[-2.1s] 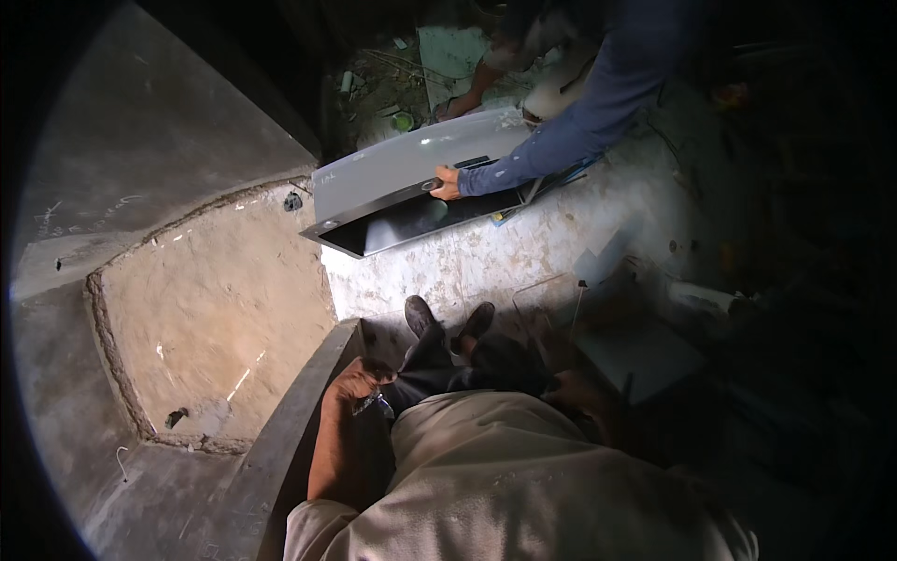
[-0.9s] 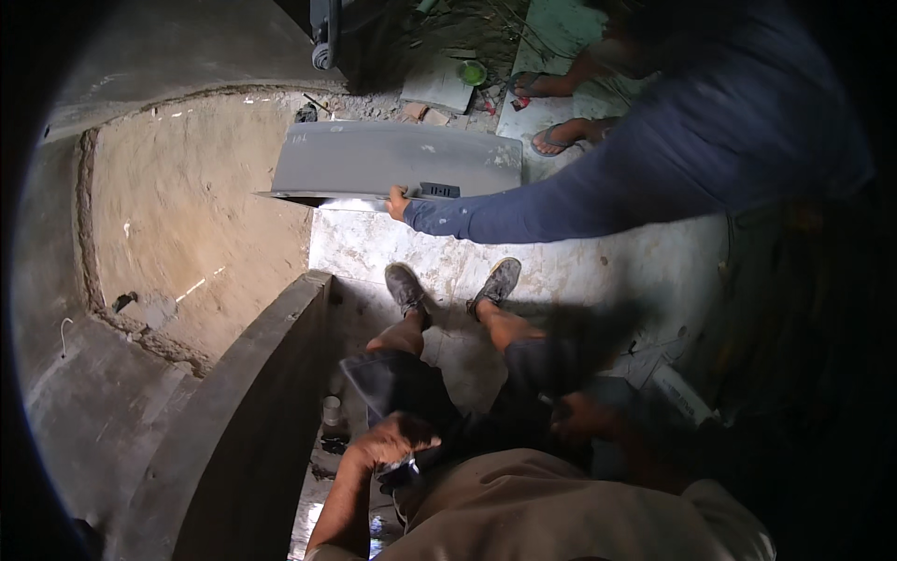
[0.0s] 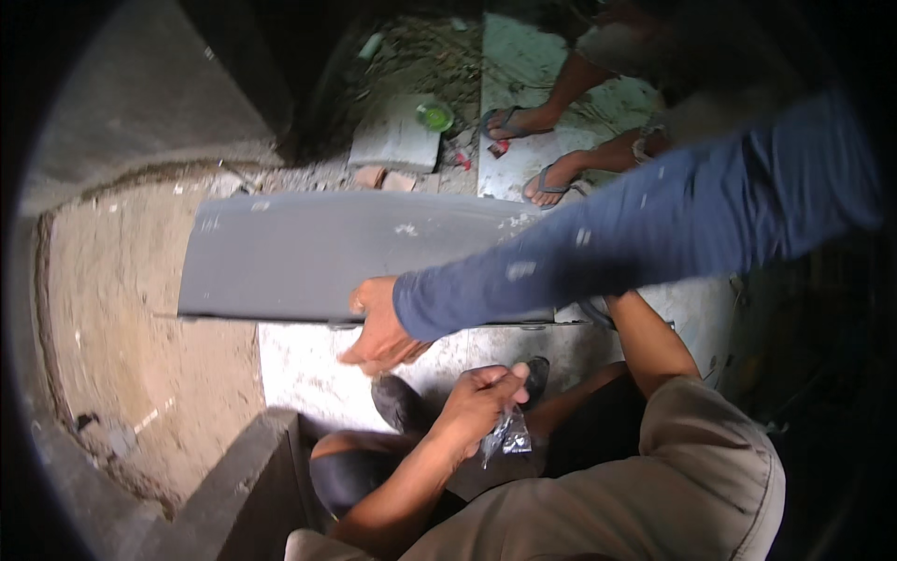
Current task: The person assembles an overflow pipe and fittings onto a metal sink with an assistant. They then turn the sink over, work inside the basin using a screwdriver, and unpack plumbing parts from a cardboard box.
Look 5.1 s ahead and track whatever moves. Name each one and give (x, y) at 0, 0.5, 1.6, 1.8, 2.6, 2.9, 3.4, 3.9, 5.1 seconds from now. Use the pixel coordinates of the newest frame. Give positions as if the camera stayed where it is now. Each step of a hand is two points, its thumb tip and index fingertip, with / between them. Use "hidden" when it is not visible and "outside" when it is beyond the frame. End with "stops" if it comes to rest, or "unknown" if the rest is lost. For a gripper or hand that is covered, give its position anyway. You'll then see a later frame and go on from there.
clear plastic bag with gaskets: (507, 433) (469, 333) (480, 204) (484, 217) (479, 187) (478, 171) (478, 162) (494, 171) (555, 197)
gray rectangular overflow fitting: hidden hidden (526, 223) (537, 239) (536, 215) (560, 196) (611, 188) (587, 262) hidden
gray corrugated hose: (678, 292) (640, 242) (609, 274) (609, 274) (609, 274) (609, 274) (609, 274) hidden (543, 225)
long metal screw: hidden hidden hidden hidden hidden (478, 226) (473, 222) (491, 223) (456, 247)
left hand: (525, 365)/(522, 398) (417, 283)/(477, 322) (536, 242)/(522, 190) (543, 261)/(533, 204) (489, 199)/(492, 200) (477, 196)/(485, 194) (468, 191)/(477, 190) (494, 195)/(491, 190) (435, 209)/(442, 210)
right hand: (564, 237)/(562, 246) (507, 212)/(515, 209) (622, 212)/(601, 185) (585, 219)/(567, 210) (576, 208)/(579, 199) (596, 199)/(601, 193) (652, 180)/(650, 171) (558, 212)/(545, 211) (518, 229)/(527, 218)

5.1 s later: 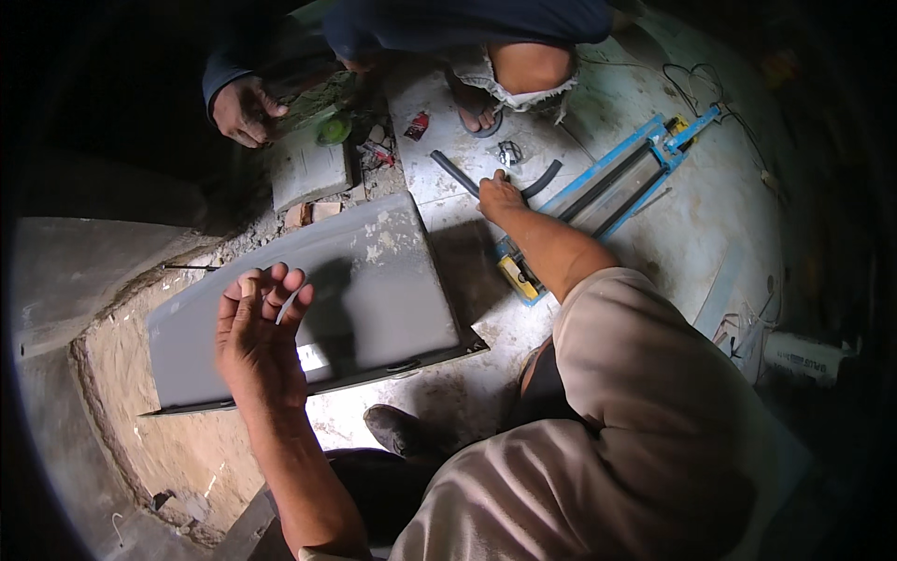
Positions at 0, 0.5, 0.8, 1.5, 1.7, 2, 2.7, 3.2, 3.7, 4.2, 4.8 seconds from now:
gray rectangular overflow fitting: hidden hidden hidden hidden hidden hidden hidden hidden (447, 195) (354, 286) (285, 320)
gray corrugated hose: (496, 194) (450, 159) (371, 263) (324, 298) (297, 312) (305, 274) (341, 196) (352, 237) (312, 290) (307, 367) (318, 412)
left hand: (240, 283)/(256, 275) (272, 266)/(285, 241) (271, 251)/(296, 227) (169, 284)/(191, 265) (164, 289)/(180, 272) (189, 275)/(198, 253) (252, 289)/(233, 253) (256, 285)/(238, 258) (225, 275)/(211, 234) (290, 266)/(295, 219) (261, 305)/(275, 292)
right hand: (477, 207)/(486, 190) (480, 173)/(475, 158) (476, 215)/(457, 194) (470, 233)/(475, 220) (474, 230)/(477, 215) (491, 203)/(487, 191) (476, 180)/(455, 151) (478, 187)/(459, 146) (454, 182)/(421, 110) (360, 309)/(312, 246) (391, 296)/(354, 249)

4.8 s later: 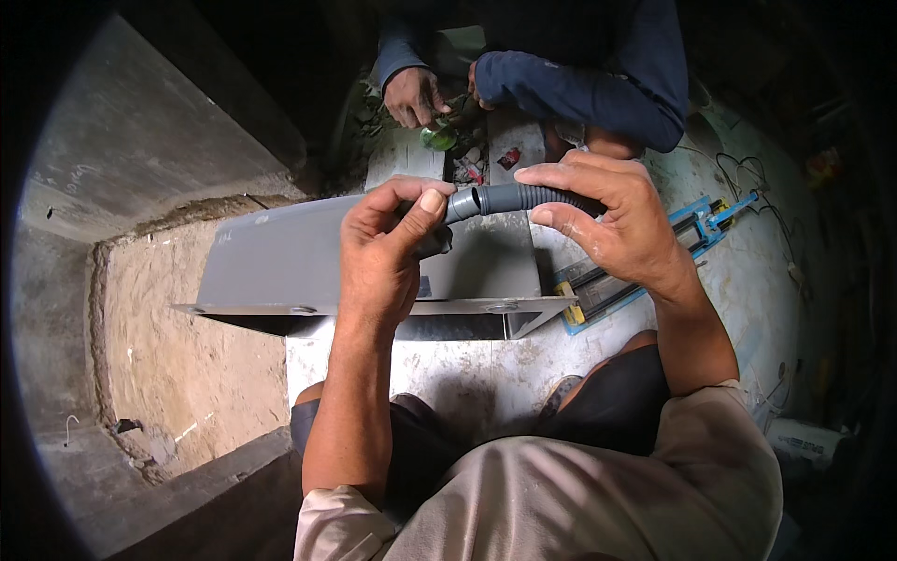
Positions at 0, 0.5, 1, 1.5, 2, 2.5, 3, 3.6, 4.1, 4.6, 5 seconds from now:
gray rectangular overflow fitting: (446, 215) (436, 230) (429, 236) (441, 231) (443, 242) (432, 243) (478, 324) (504, 292) (448, 268) (447, 276) (453, 277)
gray corrugated hose: (561, 198) (548, 222) (515, 234) (588, 247) (553, 251) (550, 247) (650, 279) (573, 293) (598, 278) (587, 284) (570, 282)
left hand: (436, 194)/(445, 192) (460, 218)/(458, 214) (460, 216)/(442, 218) (466, 211)/(452, 215) (470, 220)/(452, 223) (457, 215)/(444, 222) (505, 314)/(507, 271) (511, 237)/(524, 230) (426, 198)/(438, 228) (453, 215)/(452, 237) (480, 224)/(479, 240)
right hand: (542, 217)/(531, 176) (527, 237)/(515, 204) (516, 243)/(518, 221) (544, 250)/(520, 242) (522, 267)/(532, 245) (522, 273)/(517, 242) (789, 194)/(752, 153) (594, 261)/(604, 196) (568, 295)/(556, 251) (562, 297)/(547, 260) (541, 301)/(533, 266)

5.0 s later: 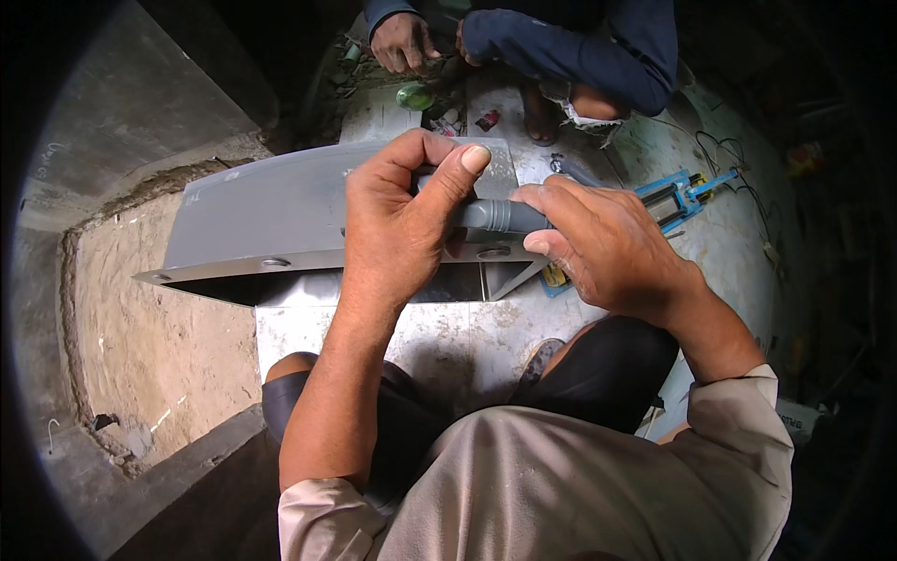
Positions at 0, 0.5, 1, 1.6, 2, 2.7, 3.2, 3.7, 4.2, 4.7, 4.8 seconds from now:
gray rectangular overflow fitting: (448, 210) (453, 210) (460, 215) (464, 215) (466, 205) (457, 196) (332, 133) (240, 89) (204, 48) (176, 96) (204, 74)
gray corrugated hose: (575, 219) (567, 219) (561, 226) (551, 221) (552, 212) (528, 200) (558, 131) (487, 148) (437, 104) (414, 107) (410, 111)
left hand: (482, 152)/(477, 172) (483, 150)/(477, 172) (491, 164)/(478, 181) (491, 151)/(485, 177) (486, 152)/(479, 173) (474, 138)/(465, 163) (338, 126)/(332, 78) (283, 77)/(294, 59) (223, 45)/(257, 31) (187, 86)/(217, 80) (215, 68)/(240, 60)
right hand: (542, 241)/(531, 205) (532, 239)/(528, 202) (528, 239)/(526, 226) (531, 239)/(533, 206) (527, 219)/(538, 213) (513, 221)/(521, 185) (531, 141)/(511, 120) (504, 174)/(476, 158) (537, 171)/(529, 162) (551, 166)/(540, 159) (547, 172)/(536, 156)

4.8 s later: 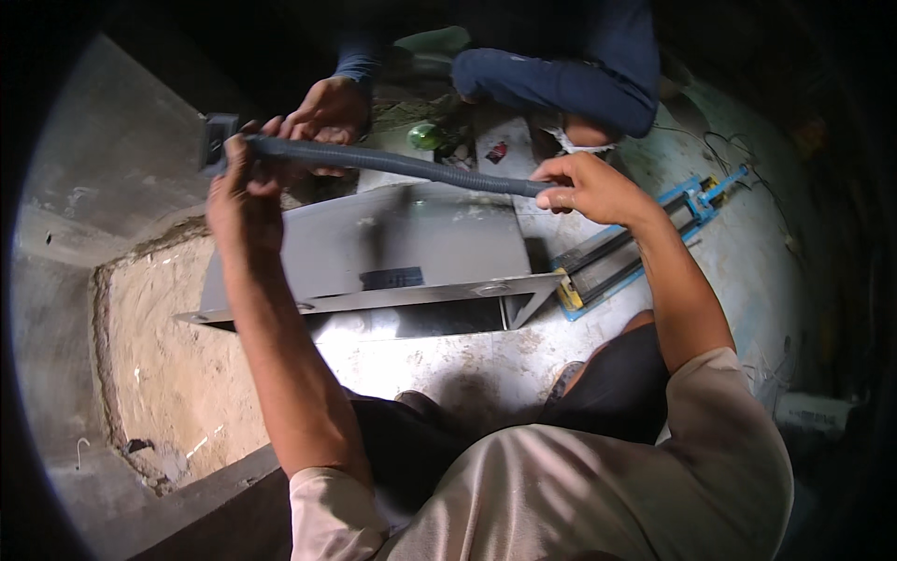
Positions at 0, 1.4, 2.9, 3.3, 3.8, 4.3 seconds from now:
gray rectangular overflow fitting: (220, 144) (403, 272) (381, 230) (368, 234) (359, 237) (364, 219)
gray corrugated hose: (406, 165) (431, 201) (521, 176) (521, 179) (515, 186) (511, 189)
left hand: (229, 141)/(251, 129) (344, 284)/(348, 266) (352, 251)/(348, 233) (366, 243)/(358, 232) (356, 235)/(352, 217) (355, 229)/(354, 207)
right hand: (543, 205)/(533, 190) (446, 223)/(414, 220) (403, 213)/(394, 211) (391, 217)/(405, 221) (385, 220)/(392, 218) (396, 209)/(402, 210)

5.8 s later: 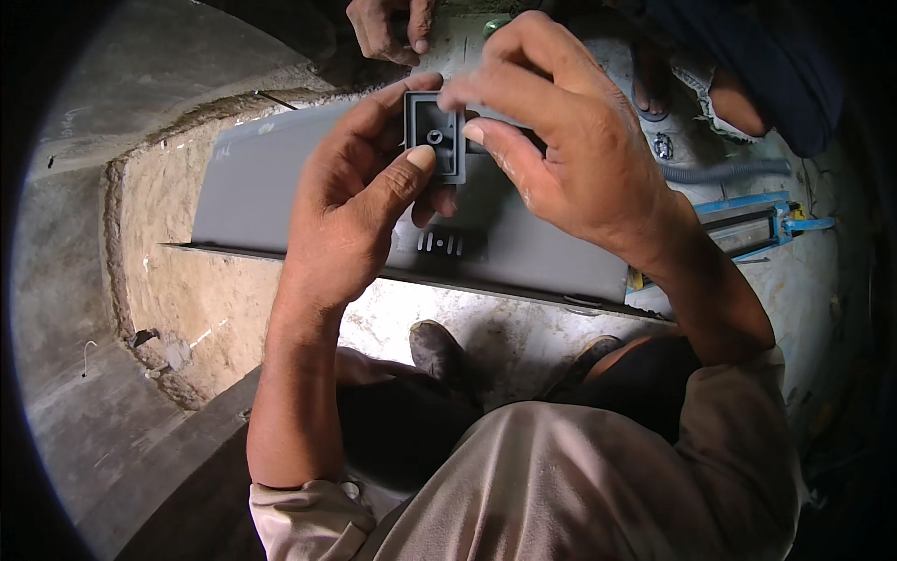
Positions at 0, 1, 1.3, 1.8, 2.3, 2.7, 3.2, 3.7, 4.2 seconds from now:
clear plastic bag with gaskets: (662, 144) (662, 144) (662, 144) (630, 148) (707, 151) (754, 175) (488, 230) (526, 225) (521, 190)
gray rectangular overflow fitting: (435, 137) (440, 129) (330, 151) (304, 180) (398, 189) (408, 283) (417, 348) (470, 313) (458, 301)
gray corrugated hose: (659, 173) (660, 136) (597, 236) (580, 256) (660, 300) (360, 450) (424, 482) (435, 454) (441, 461)
left hand: (432, 149)/(433, 86) (418, 154)/(410, 87) (322, 134)/(328, 106) (306, 167)/(306, 122) (333, 187)/(380, 29) unknown
right hand: (478, 117)/(478, 105) (500, 124)/(514, 114) (704, 147)/(710, 158) (657, 156)/(668, 147) (731, 157)/(736, 153) (811, 195)/(817, 183) (647, 252)/(640, 233) (545, 233)/(549, 196) (582, 191)/(582, 153)

